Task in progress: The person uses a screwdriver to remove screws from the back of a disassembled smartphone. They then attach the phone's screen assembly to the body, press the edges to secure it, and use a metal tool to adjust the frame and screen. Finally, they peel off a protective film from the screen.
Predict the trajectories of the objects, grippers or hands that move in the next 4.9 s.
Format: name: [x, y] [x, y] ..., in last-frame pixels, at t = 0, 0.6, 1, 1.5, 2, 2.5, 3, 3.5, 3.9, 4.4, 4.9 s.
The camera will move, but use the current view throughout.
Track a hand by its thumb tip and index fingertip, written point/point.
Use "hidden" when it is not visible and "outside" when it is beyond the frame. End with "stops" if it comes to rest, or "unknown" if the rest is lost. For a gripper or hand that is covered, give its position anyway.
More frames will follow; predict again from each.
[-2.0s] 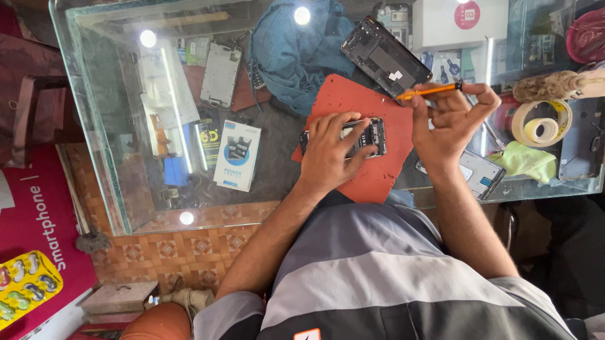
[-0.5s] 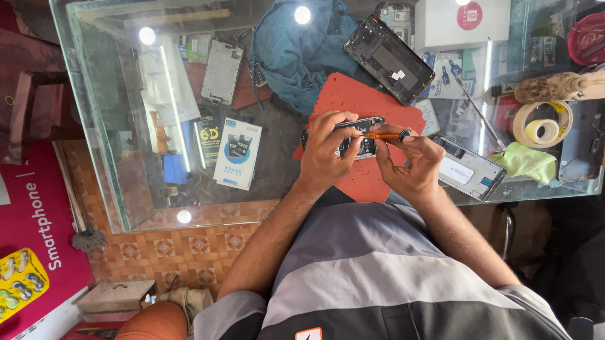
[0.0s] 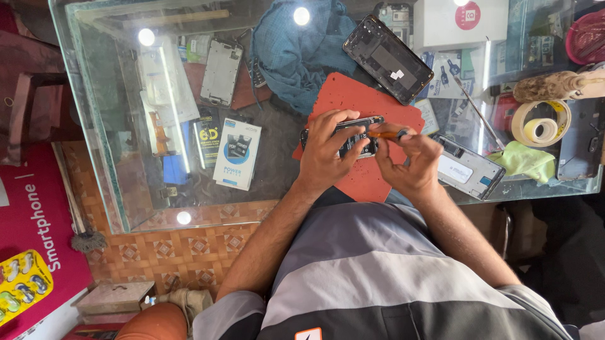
orange precision screwdriver: [387, 135] [407, 128] [409, 129] [407, 130] [398, 135] [399, 127] [397, 127] [395, 128] [394, 129] [425, 122] [413, 131]
left hand: [368, 142]/[360, 128] [383, 166]/[374, 131] [378, 146]/[372, 122] [379, 147]/[373, 124] [380, 147]/[373, 123] [344, 142]/[356, 127] [367, 144]/[362, 141] [362, 136]/[358, 130] [363, 133]/[351, 119] [368, 135]/[352, 116] [373, 136]/[357, 117]
right hand: [381, 138]/[405, 140] [400, 134]/[428, 132] [402, 136]/[429, 135] [397, 137]/[423, 134] [380, 134]/[414, 131] [377, 125]/[415, 116] [377, 125]/[412, 118] [377, 127]/[411, 124] [377, 140]/[408, 128] [407, 125]/[453, 119] [393, 134]/[439, 130]

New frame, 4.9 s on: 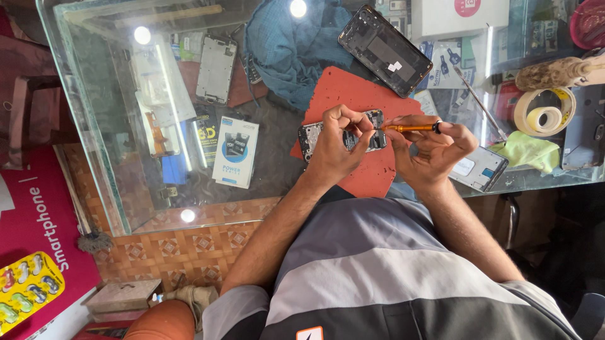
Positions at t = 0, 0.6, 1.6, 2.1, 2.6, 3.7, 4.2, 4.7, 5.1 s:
orange precision screwdriver: [412, 127] [402, 122] [406, 110] [404, 107] [402, 110] [407, 123] [407, 117] [421, 113] [443, 119]
left hand: [372, 132]/[355, 114] [377, 122]/[365, 112] [370, 122]/[374, 99] [387, 151]/[375, 116] [384, 152]/[377, 115] [381, 48]/[387, 44] [383, 63]/[378, 66] [377, 53]/[375, 53] [381, 69]/[373, 61]
right hand: [392, 130]/[438, 125] [398, 124]/[422, 122] [392, 110]/[424, 102] [385, 106]/[423, 97] [384, 105]/[419, 100] [391, 122]/[424, 126] [392, 118]/[422, 118] [404, 117]/[441, 115] [425, 121]/[468, 120]

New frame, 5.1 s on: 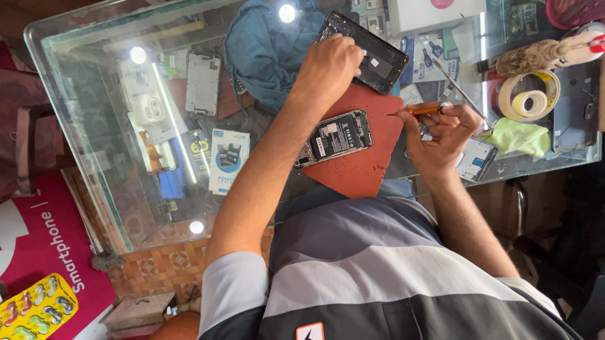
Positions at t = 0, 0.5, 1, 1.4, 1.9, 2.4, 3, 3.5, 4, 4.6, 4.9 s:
orange precision screwdriver: [421, 110] [426, 111] [425, 109] [421, 108] [424, 109] [428, 117] [403, 166] [397, 164] [391, 154] [395, 147] [395, 148]
left hand: [359, 67]/[350, 60] [345, 70]/[343, 76] [341, 64]/[332, 64] [348, 59]/[349, 60] [341, 68]/[345, 54] [352, 77]/[344, 73] [359, 158]/[339, 141] [363, 158]/[345, 136] [370, 145]/[362, 128] [370, 146]/[356, 128] [370, 144]/[357, 126]
right hand: [405, 114]/[444, 109] [411, 114]/[451, 109] [411, 112]/[451, 106] [406, 111]/[447, 105] [410, 113]/[450, 107] [411, 121]/[453, 118] [388, 163]/[431, 173] [382, 163]/[423, 172] [382, 151]/[400, 153] [390, 150]/[417, 153] [387, 152]/[413, 156]

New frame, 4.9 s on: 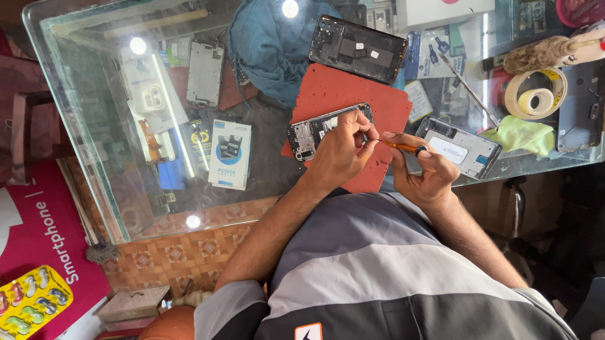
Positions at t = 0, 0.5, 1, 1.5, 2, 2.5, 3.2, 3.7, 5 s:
orange precision screwdriver: [402, 146] [393, 141] [393, 137] [386, 136] [386, 134] [386, 138] [389, 142] [417, 110] [405, 104]
left hand: [375, 141]/[363, 122] [376, 142]/[367, 119] [359, 143]/[370, 118] [370, 141]/[361, 124] [369, 141]/[362, 125] [370, 142]/[362, 124] [372, 143]/[363, 126] [373, 144]/[361, 126] [363, 130]/[353, 117]
right hand: [393, 149]/[421, 155] [394, 142]/[409, 148] [392, 141]/[412, 140] [382, 142]/[404, 136] [382, 143]/[402, 133] [369, 145]/[400, 140] [372, 136]/[404, 139] [408, 118]/[441, 110] [396, 110]/[435, 101]

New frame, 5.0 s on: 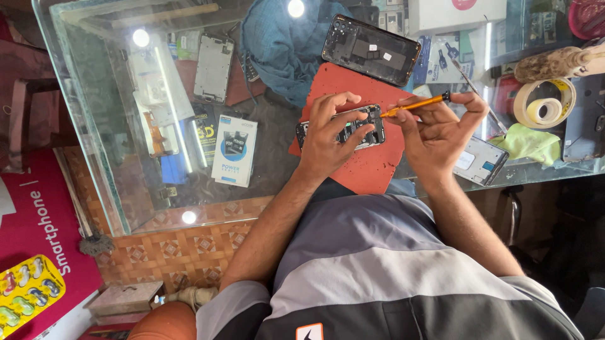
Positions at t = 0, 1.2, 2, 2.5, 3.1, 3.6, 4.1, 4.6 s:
orange precision screwdriver: [416, 105] [403, 135] [390, 144] [391, 153] [391, 146] [392, 144] [399, 144] [398, 139]
left hand: [372, 130]/[364, 116] [367, 134]/[368, 113] [369, 133]/[370, 114] [375, 72]/[363, 69] [366, 53]/[364, 52] [360, 56]/[357, 52] [364, 61]/[362, 58] [364, 113]/[349, 112]
right hand: [406, 111]/[447, 103] [397, 144]/[424, 137] [385, 154]/[404, 148] [372, 147]/[403, 155] [385, 144]/[406, 146] [374, 147]/[405, 147] [377, 139]/[414, 141] [387, 145]/[413, 143]

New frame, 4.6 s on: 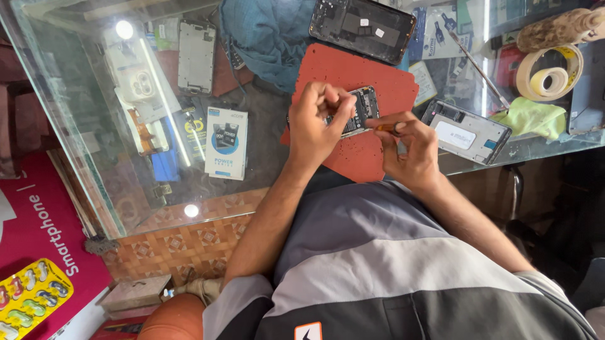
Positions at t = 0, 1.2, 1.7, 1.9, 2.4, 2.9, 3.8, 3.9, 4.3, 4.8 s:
orange precision screwdriver: [388, 127] [390, 127] [412, 126] [410, 139] [394, 150] [392, 93] [384, 95] [387, 91] [380, 94] [382, 98]
left hand: [350, 100]/[334, 101] [344, 114]/[325, 111] [355, 130]/[336, 124] [363, 136]/[344, 137] [365, 140]/[348, 143] [362, 106]/[362, 81] [359, 106]/[354, 84] [358, 111]/[349, 92] [352, 146]/[335, 106] [352, 141]/[338, 110]
right hand: [376, 133]/[402, 129] [375, 126]/[408, 121] [394, 125]/[439, 125] [390, 136]/[443, 141] [378, 146]/[421, 157] [391, 97]/[414, 92] [379, 110]/[403, 99] [375, 95]/[401, 80] [360, 100]/[395, 85] [356, 99]/[395, 87]

